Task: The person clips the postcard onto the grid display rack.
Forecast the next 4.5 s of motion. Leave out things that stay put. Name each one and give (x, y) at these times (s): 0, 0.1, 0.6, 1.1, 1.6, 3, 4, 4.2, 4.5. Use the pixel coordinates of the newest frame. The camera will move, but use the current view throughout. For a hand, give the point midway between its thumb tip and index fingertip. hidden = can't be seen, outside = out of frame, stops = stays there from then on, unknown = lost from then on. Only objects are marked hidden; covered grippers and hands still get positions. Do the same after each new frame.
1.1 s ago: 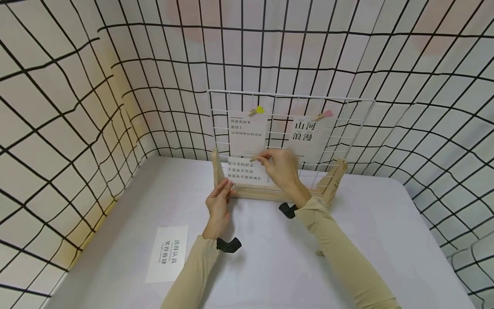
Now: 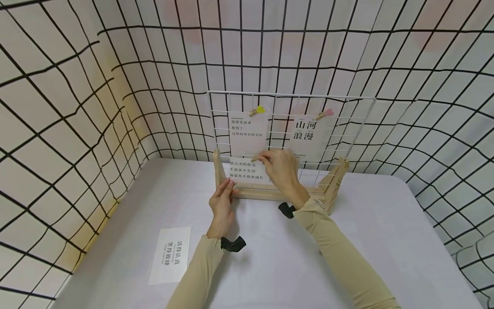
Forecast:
left hand: (235, 179) (235, 179) (234, 180) (235, 180) (230, 184) (172, 238) (176, 231) stops
right hand: (261, 156) (260, 156) (259, 156) (261, 156) (274, 168) (329, 259) (328, 257) stops

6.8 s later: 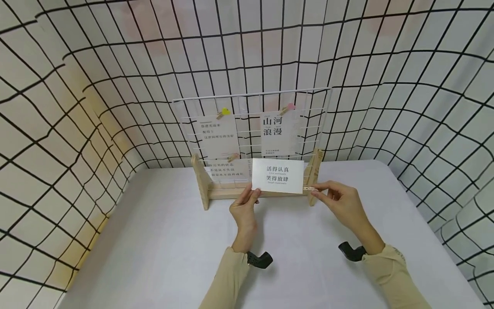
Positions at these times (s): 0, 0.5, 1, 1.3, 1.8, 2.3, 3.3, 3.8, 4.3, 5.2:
white postcard with two lines of bold text: (278, 176) (285, 171) (288, 174) (284, 173) (286, 172) (285, 174) (284, 172) stops
small wooden clothespin: (310, 189) (312, 187) (314, 172) (312, 164) (305, 157) (304, 158) (306, 156) (303, 155) stops
left hand: (258, 186) (266, 183) (268, 183) (267, 184) (267, 183) (265, 183) (266, 182) (268, 181) stops
right hand: (315, 192) (317, 190) (319, 174) (316, 165) (309, 156) (308, 158) (313, 157) (312, 153) stops

